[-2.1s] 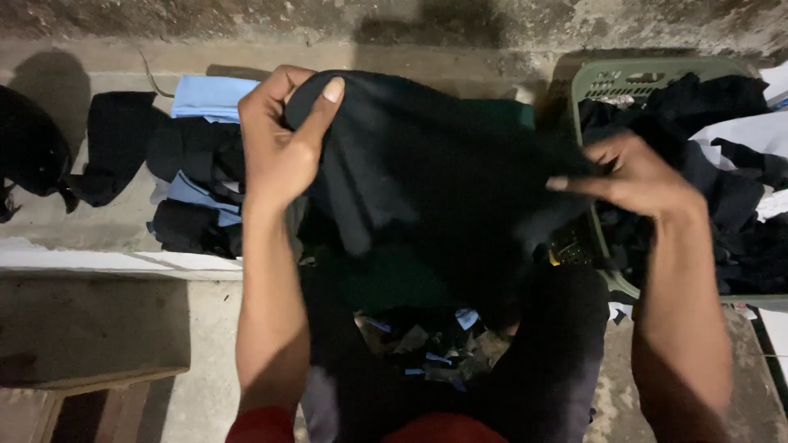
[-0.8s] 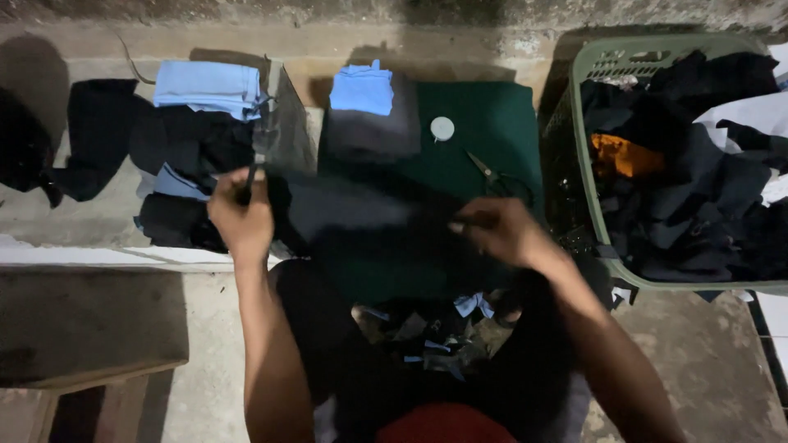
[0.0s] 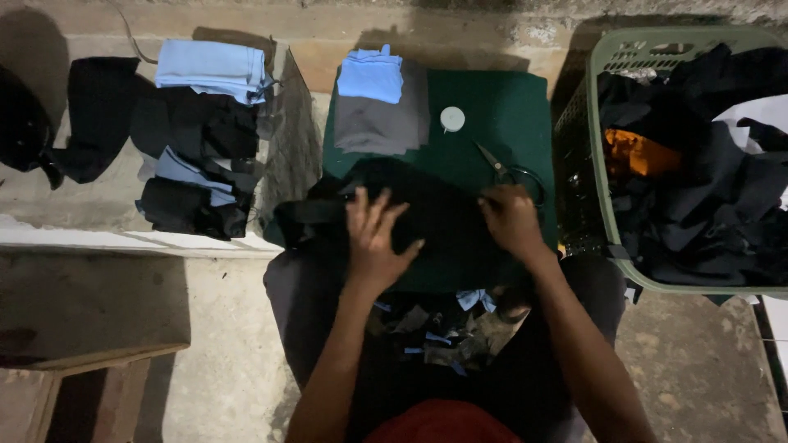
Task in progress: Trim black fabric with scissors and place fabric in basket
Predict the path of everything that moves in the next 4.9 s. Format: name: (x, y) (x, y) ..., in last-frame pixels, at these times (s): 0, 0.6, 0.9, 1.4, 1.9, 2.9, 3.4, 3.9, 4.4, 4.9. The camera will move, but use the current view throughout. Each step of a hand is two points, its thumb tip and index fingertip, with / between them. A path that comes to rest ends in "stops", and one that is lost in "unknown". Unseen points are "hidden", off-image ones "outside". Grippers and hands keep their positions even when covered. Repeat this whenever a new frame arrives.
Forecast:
black fabric piece: (394, 203) (386, 209) (377, 210) (374, 220) (384, 214) (403, 209) (363, 202) (365, 199) (370, 195) (374, 196)
black-handled scissors: (505, 172) (505, 172) (505, 172) (505, 172) (505, 172) (505, 172) (505, 172) (503, 175) (504, 206) (474, 272)
left hand: (419, 241)/(405, 206) (417, 179)/(445, 210) (431, 213)/(423, 214) (458, 267)/(451, 258) (378, 300)/(385, 285) (387, 213)/(396, 220) (410, 216)/(413, 200) (413, 217)/(410, 211) (400, 217)/(401, 207) (380, 212)/(385, 214)
right hand: (479, 203)/(480, 195) (457, 280)/(458, 267) (429, 288)/(435, 280) (441, 207)/(454, 205) (386, 264)/(385, 247) (546, 207)/(528, 185) (504, 202)/(502, 186) (502, 206)/(531, 178) (496, 217)/(500, 204) (480, 307)/(471, 281)

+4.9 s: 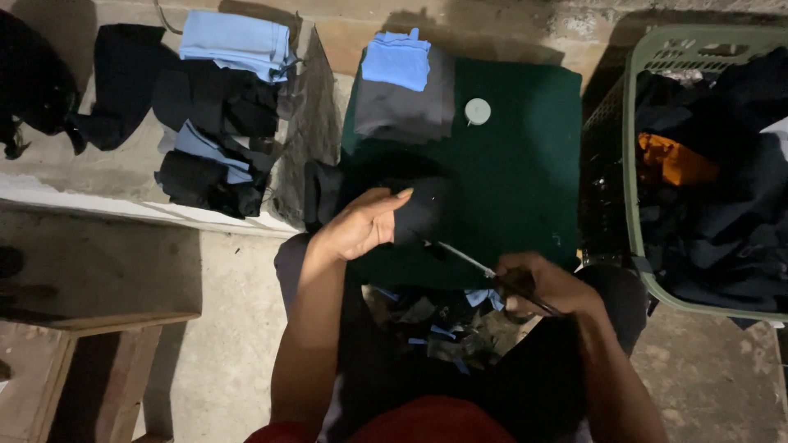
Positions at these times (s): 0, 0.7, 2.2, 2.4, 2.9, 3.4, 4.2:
black-handled scissors: (495, 276) (486, 269) (471, 259) (470, 258) (468, 259) (469, 261) (477, 277)
left hand: (399, 202)/(403, 204) (405, 193)/(411, 205) (411, 192)/(427, 208) (418, 195)/(425, 210) (418, 196)/(416, 211) (417, 198)/(418, 211) (419, 194)/(436, 212)
right hand: (494, 308)/(487, 281) (477, 285)/(472, 285) (458, 270)/(471, 276) (458, 268)/(473, 277) (457, 266)/(469, 279) (456, 272)/(474, 283) (464, 307)/(483, 287)

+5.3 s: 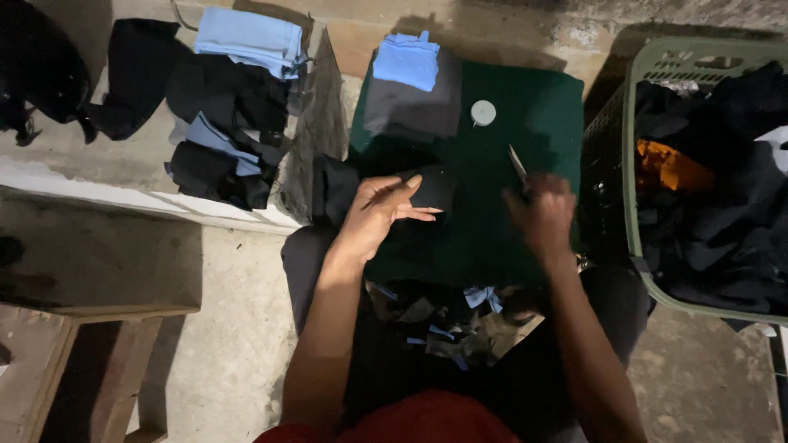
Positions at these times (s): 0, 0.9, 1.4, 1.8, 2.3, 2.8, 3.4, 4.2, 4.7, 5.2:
black fabric piece: (394, 177) (392, 180) (427, 192) (456, 183) (450, 132) (457, 124) (451, 140) (459, 142) (463, 143) (467, 137)
black-handled scissors: (526, 180) (534, 178) (534, 178) (534, 178) (533, 179) (534, 181) (544, 156) (528, 161) (516, 151) (516, 139)
left hand: (418, 180)/(414, 203) (417, 195)/(423, 224) (447, 190)/(452, 157) (481, 150)/(476, 152) (480, 105)/(483, 65) (479, 100)/(479, 55) (484, 116)/(483, 58) (493, 112)/(470, 14) (483, 113)/(454, 11) (478, 106)/(440, 10)
right hand: (499, 197)/(525, 194) (442, 201)/(448, 193) (463, 188)/(462, 186) (488, 167)/(489, 160) (522, 203)/(554, 180) (527, 197)/(547, 175) (547, 174)/(515, 136) (531, 177)/(496, 146) (525, 173)/(506, 128) (526, 155)/(480, 127)

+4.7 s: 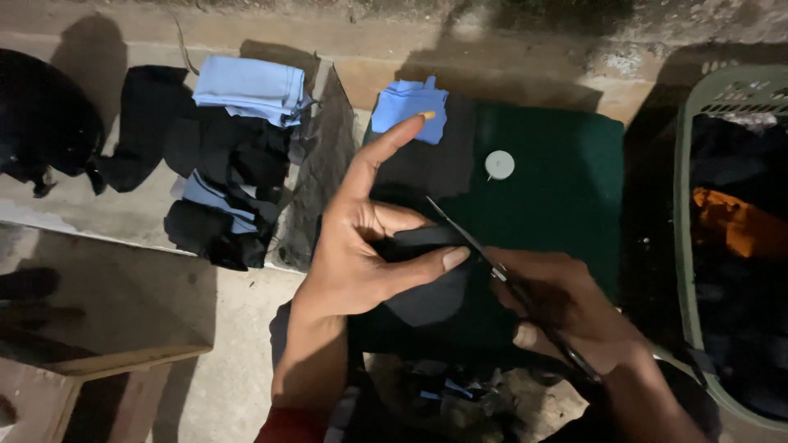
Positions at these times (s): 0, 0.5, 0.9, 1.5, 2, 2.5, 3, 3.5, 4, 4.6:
black-handled scissors: (510, 283) (509, 269) (531, 228) (502, 277) (497, 278) (500, 286) (498, 284) (498, 281) (495, 281) (491, 283)
left hand: (459, 244)/(414, 121) (453, 235)/(398, 116) (462, 270)/(428, 139) (439, 244)/(395, 124) (445, 244)/(408, 125) (446, 250)/(412, 129) (451, 251)/(420, 130) (454, 247)/(421, 127) (454, 244)/(418, 126) (451, 248)/(414, 129)
right hand: (518, 323)/(496, 254) (516, 313)/(464, 246) (517, 281)/(499, 197) (487, 296)/(477, 264) (482, 298)/(455, 272) (490, 311)/(459, 271) (485, 309)/(460, 273) (482, 302)/(458, 277) (479, 301)/(452, 271) (473, 308)/(457, 266)

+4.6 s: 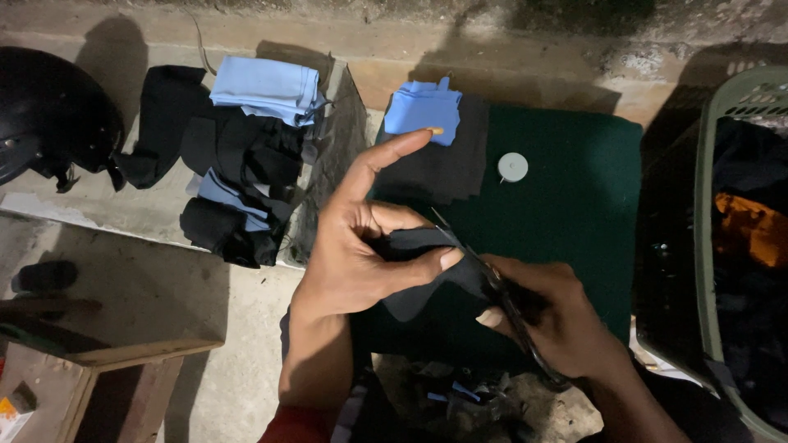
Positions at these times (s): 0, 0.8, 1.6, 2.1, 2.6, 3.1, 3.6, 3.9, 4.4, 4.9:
black-handled scissors: (499, 288) (497, 285) (508, 285) (508, 285) (510, 286) (511, 291) (511, 302) stops
left hand: (458, 252)/(423, 132) (456, 255)/(419, 135) (460, 262)/(427, 140) (460, 263)/(427, 141) (462, 262)/(432, 143) (462, 251)/(435, 139) (468, 258)/(448, 146) (466, 258)/(446, 147) (469, 265)/(453, 147) (470, 262)/(454, 147)
right hand: (480, 312)/(464, 270) (473, 312)/(461, 260) (485, 311)/(473, 267) (481, 313)/(473, 271) (485, 310)/(480, 287) (487, 310)/(475, 266) (513, 333)/(469, 268) (511, 337)/(468, 270) (502, 332)/(471, 274) (500, 327)/(475, 273)

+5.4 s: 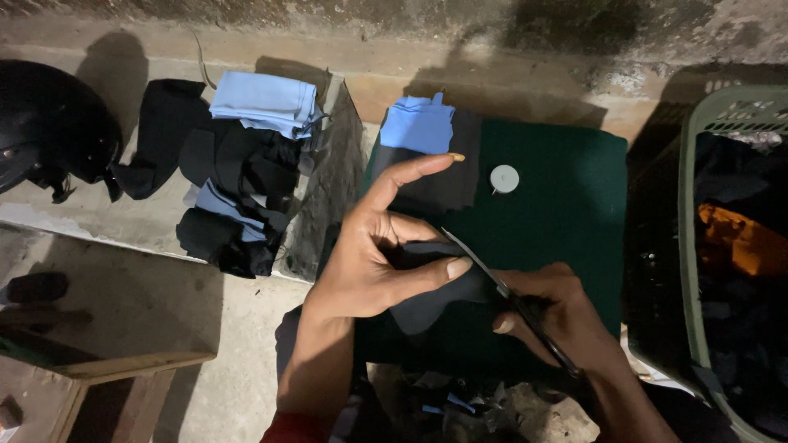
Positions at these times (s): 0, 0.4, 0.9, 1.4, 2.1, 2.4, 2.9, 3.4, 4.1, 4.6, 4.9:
black fabric piece: (436, 295) (436, 292) (431, 289) (420, 301) (346, 308) (316, 428) hidden (520, 296) (464, 296) (458, 294) (466, 321)
black-handled scissors: (510, 297) (516, 285) (589, 210) (583, 231) (597, 364) stops
left hand: (466, 263)/(449, 156) (464, 257)/(448, 157) (463, 255)/(444, 161) (446, 252)/(416, 158) (232, 291)/(59, 164) outside unknown
right hand: (488, 318)/(466, 274) (499, 314)/(484, 276) (577, 223)/(587, 229) (582, 260)/(593, 249) (455, 297)/(466, 297) (556, 352)/(567, 381) unknown

